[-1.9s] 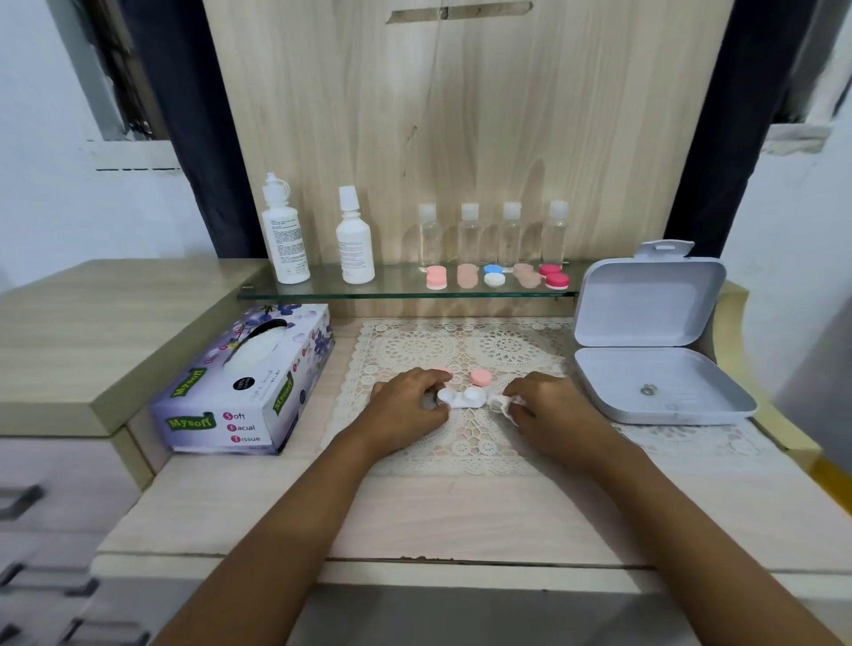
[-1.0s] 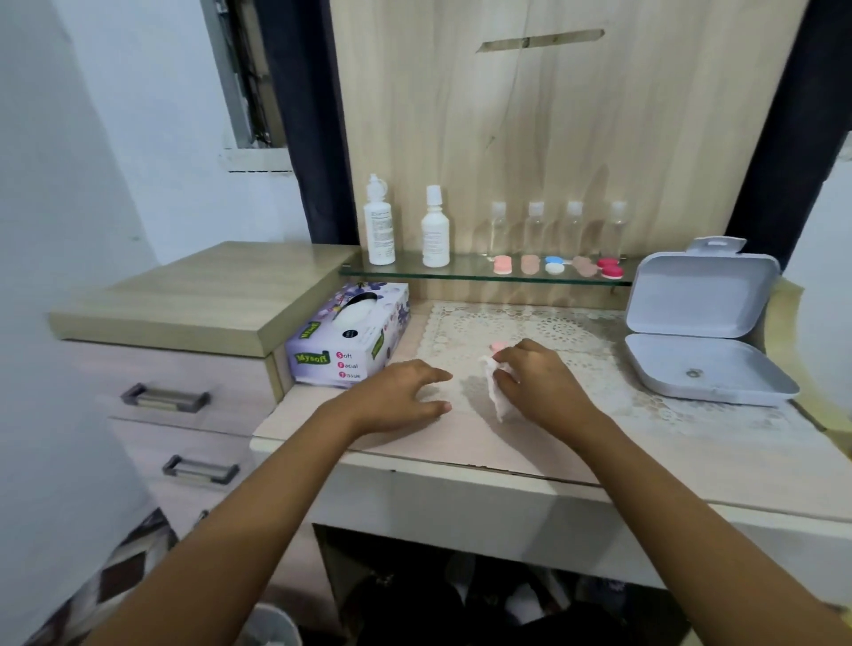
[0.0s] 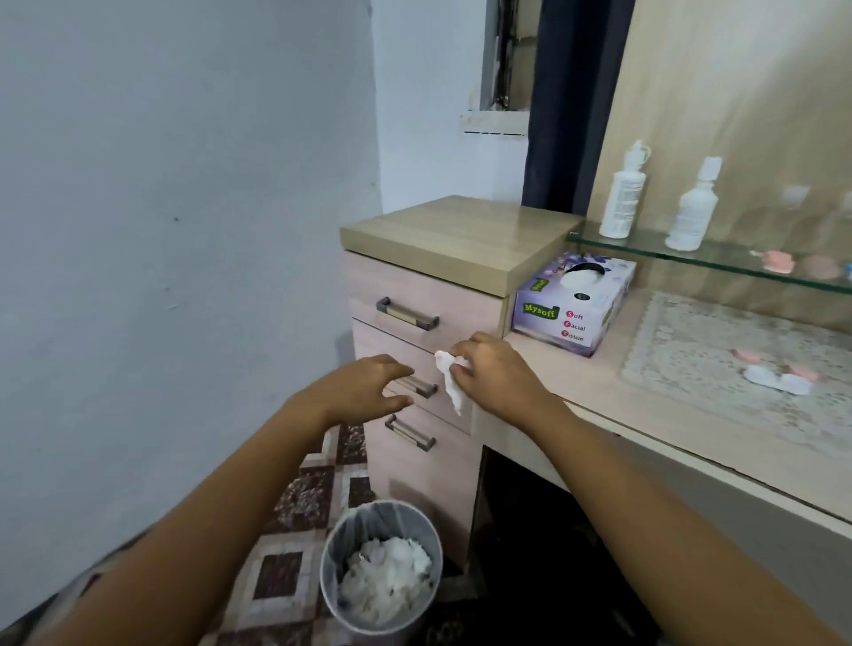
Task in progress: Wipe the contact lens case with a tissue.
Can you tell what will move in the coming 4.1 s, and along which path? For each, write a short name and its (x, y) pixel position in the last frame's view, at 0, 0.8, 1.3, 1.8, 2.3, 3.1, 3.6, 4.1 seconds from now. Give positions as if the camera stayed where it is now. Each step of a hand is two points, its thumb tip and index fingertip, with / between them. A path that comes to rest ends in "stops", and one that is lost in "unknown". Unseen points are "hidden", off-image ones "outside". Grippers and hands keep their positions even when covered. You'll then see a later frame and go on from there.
crumpled white tissue: (450, 377) (382, 478) (376, 533) (378, 566) (378, 566) hidden hidden hidden
left hand: (412, 395)/(414, 365) (355, 478)/(353, 456) (357, 524)/(357, 504) (357, 507)/(355, 482) (355, 431)/(356, 403) (609, 313)/(610, 273) (775, 374)/(769, 339) (771, 380)/(761, 367)
right hand: (456, 360)/(449, 349) (379, 462)/(375, 453) (390, 516)/(379, 499) (383, 497)/(387, 494) (383, 421)/(378, 400) (660, 311)/(652, 273) (834, 385)/(838, 351) (793, 383)/(795, 374)

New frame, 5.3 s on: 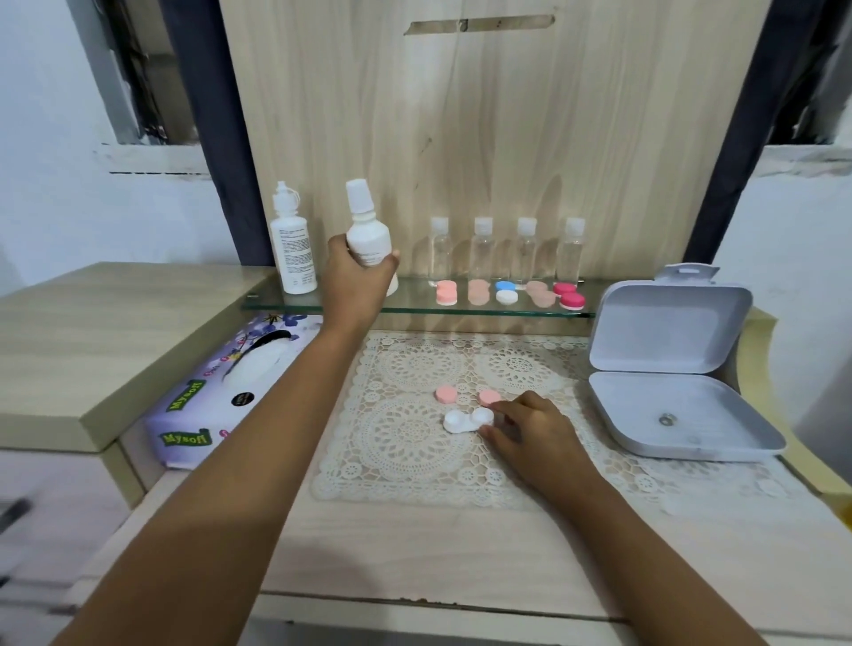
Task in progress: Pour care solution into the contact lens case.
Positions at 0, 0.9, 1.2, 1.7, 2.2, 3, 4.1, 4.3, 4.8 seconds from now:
small white solution bottle: (370, 249) (407, 379) (408, 379) (409, 377) (409, 376) (409, 375) (409, 373) (406, 371) (403, 367)
white bottle cap: (359, 196) (399, 334) (397, 330) (397, 329) (396, 328) (399, 320) (431, 368) stops
left hand: (395, 250)/(362, 238) (427, 389)/(402, 363) (427, 389)/(404, 370) (425, 390)/(404, 366) stops
right hand: (481, 423)/(486, 410) (458, 370)/(461, 353) (375, 334)/(397, 321) (393, 337)/(388, 300) (376, 336)/(386, 301) (384, 332)/(395, 312) (433, 365)/(442, 342) (458, 376)/(462, 356) (472, 419)/(479, 400)

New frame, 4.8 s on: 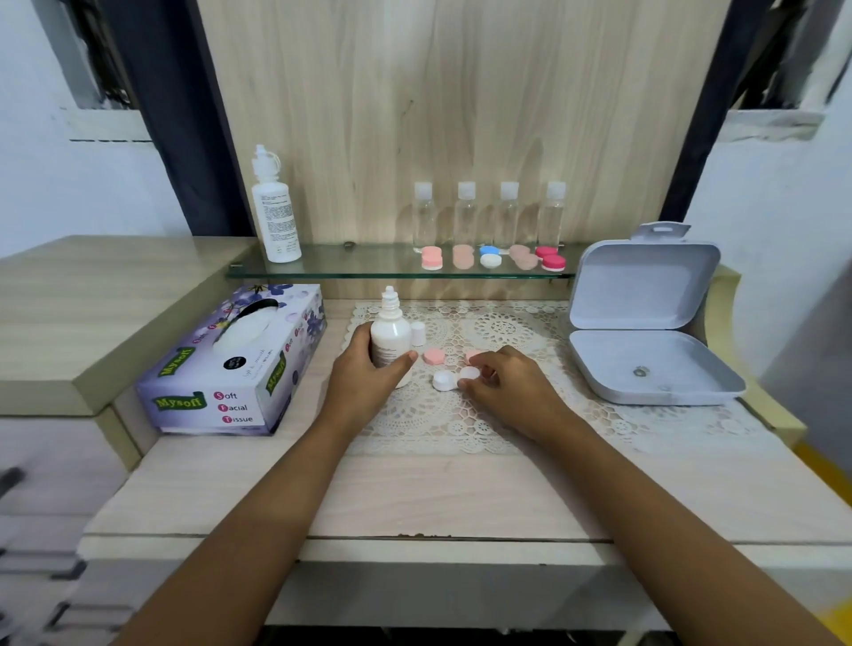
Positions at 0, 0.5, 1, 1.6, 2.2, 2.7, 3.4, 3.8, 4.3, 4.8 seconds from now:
small white solution bottle: (390, 336) (396, 336) (406, 347) (415, 359) (415, 358) (417, 358) (418, 352) (436, 353) stops
left hand: (414, 350)/(393, 323) (400, 356)/(386, 316) (388, 362)/(394, 317) (376, 377)/(396, 337) (373, 374)/(398, 336) (377, 375)/(399, 336) (391, 377)/(401, 334) (405, 368)/(419, 330) (399, 365)/(421, 331) (398, 364)/(423, 333)
right hand: (460, 377)/(466, 361) (467, 377)/(474, 364) (470, 377)/(474, 362) (469, 377)/(473, 363) (469, 377)/(473, 363) (469, 377)/(472, 364) (468, 378)/(472, 365) (463, 382)/(468, 370) (463, 382)/(471, 381) (462, 382)/(470, 380)

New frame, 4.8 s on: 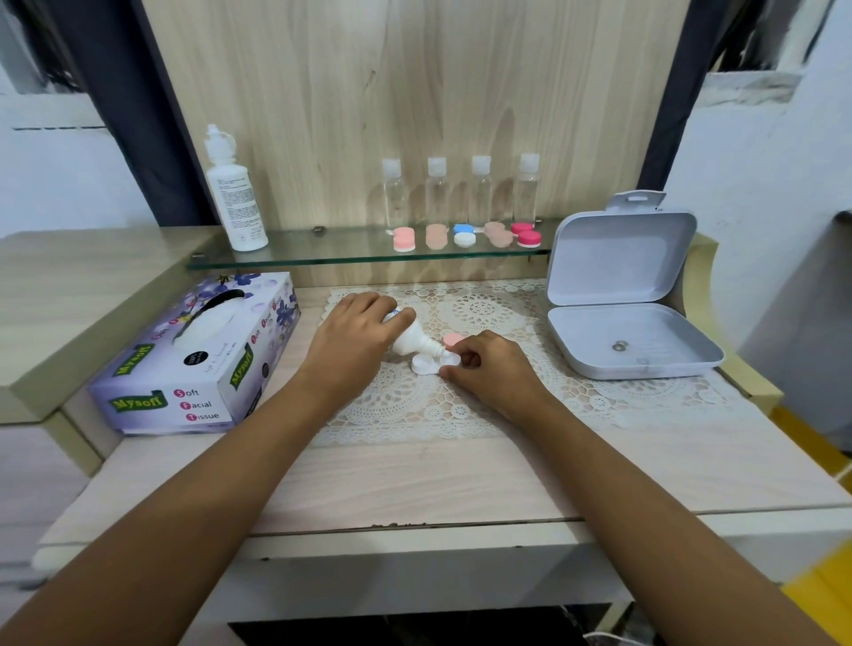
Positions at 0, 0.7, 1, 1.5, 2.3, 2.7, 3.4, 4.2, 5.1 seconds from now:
pink lens case cap: (411, 340) (411, 340) (411, 340) (411, 340) (411, 340) (413, 340) (421, 354) (423, 358) (423, 360)
small white solution bottle: (410, 338) (411, 338) (400, 328) (351, 306) stops
left hand: (374, 350)/(397, 317) (381, 357)/(394, 317) (402, 349)/(389, 308) (381, 314)/(346, 300) (391, 317)/(390, 302) (405, 341)/(414, 315) (423, 357)/(429, 338) (424, 369)/(428, 338) (428, 364)/(431, 348)

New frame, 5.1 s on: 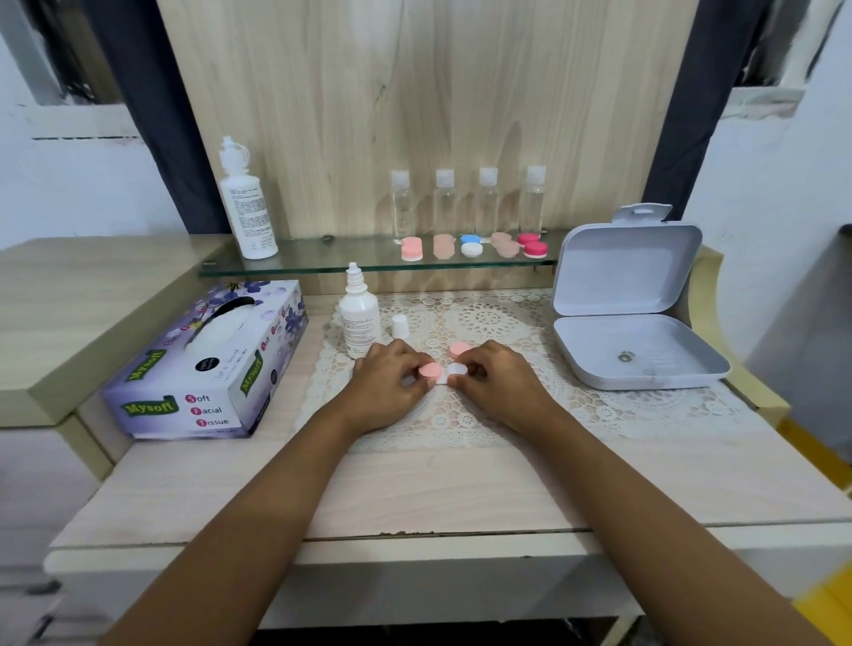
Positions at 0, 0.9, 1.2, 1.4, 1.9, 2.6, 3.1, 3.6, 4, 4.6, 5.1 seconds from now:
white contact lens case base: (446, 374) (446, 374) (445, 375) (444, 377) (443, 377) (444, 377) (445, 377) (443, 377) (443, 376) (430, 337) (377, 220)
pink lens case cap: (430, 369) (430, 369) (430, 369) (429, 369) (430, 369) (431, 370) (431, 369) (430, 370) (430, 370) (419, 334) (372, 220)
pink lens case cap: (459, 349) (459, 351) (459, 350) (453, 364) (456, 367) (456, 367) (457, 368) (457, 369) (456, 368) (440, 323) (379, 211)
left hand: (435, 372)/(438, 356) (434, 373)/(435, 360) (434, 373)/(437, 359) (435, 373)/(436, 359) (435, 373)/(435, 358) (435, 372)/(437, 360) (436, 372)/(434, 358) (437, 372)/(435, 359) (435, 373)/(436, 361) (425, 338)/(417, 330) (378, 218)/(357, 229)
right hand: (447, 374)/(452, 359) (457, 352)/(450, 344) (456, 347)/(451, 335) (453, 363)/(443, 349) (445, 373)/(450, 361) (446, 378)/(459, 365) (454, 374)/(453, 361) (449, 375)/(453, 363) (449, 377)/(451, 360) (453, 375)/(470, 377) (454, 375)/(470, 376)

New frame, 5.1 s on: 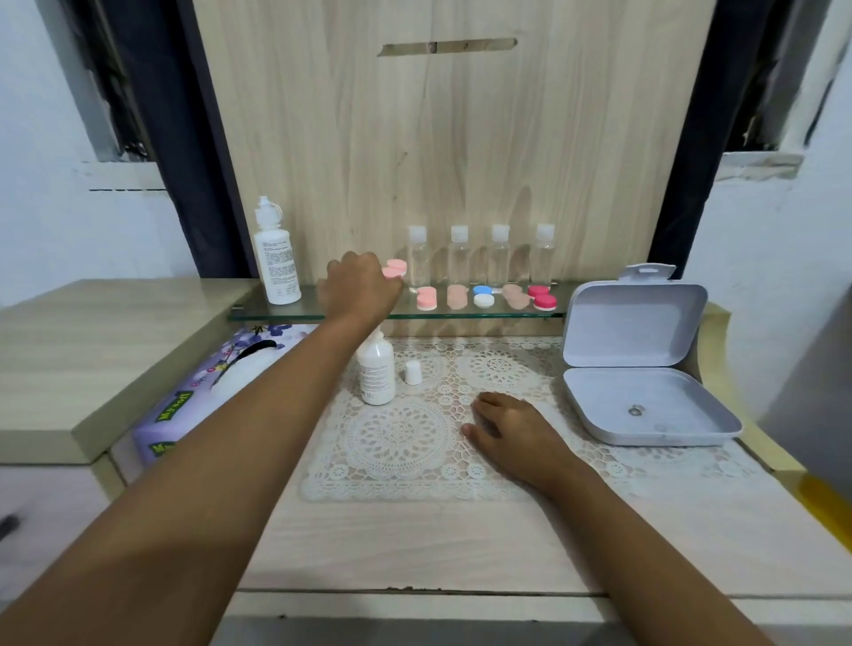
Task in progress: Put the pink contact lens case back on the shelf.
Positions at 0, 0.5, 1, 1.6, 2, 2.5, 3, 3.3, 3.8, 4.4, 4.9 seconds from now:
white contact lens case base: (395, 274) (399, 299) (401, 300) hidden hidden hidden (398, 306) stops
pink lens case cap: (390, 272) hidden hidden hidden hidden (398, 304) stops
pink lens case cap: (397, 265) (401, 292) (401, 293) hidden hidden hidden (399, 294) stops
pink-lidded contact lens case: (426, 298) (426, 298) (426, 298) (427, 296) (425, 296) (434, 295) (441, 409) (447, 414) (456, 418) stops
left hand: (395, 271)/(375, 280) (397, 297)/(377, 297) (406, 296)/(382, 298) (423, 289)/(407, 283) (431, 298)/(410, 295) (429, 302)/(426, 290) (431, 417)/(437, 403) (434, 425)/(443, 403) (447, 422)/(451, 402) (454, 430)/(439, 413) (429, 419)/(451, 388)
right hand: (464, 423)/(480, 425) (465, 423)/(480, 418) (463, 423)/(480, 425) (464, 424)/(480, 426) (467, 422)/(488, 435) (465, 424)/(478, 423) (464, 424)/(479, 417) (461, 420)/(463, 388) (461, 417)/(460, 402) stops

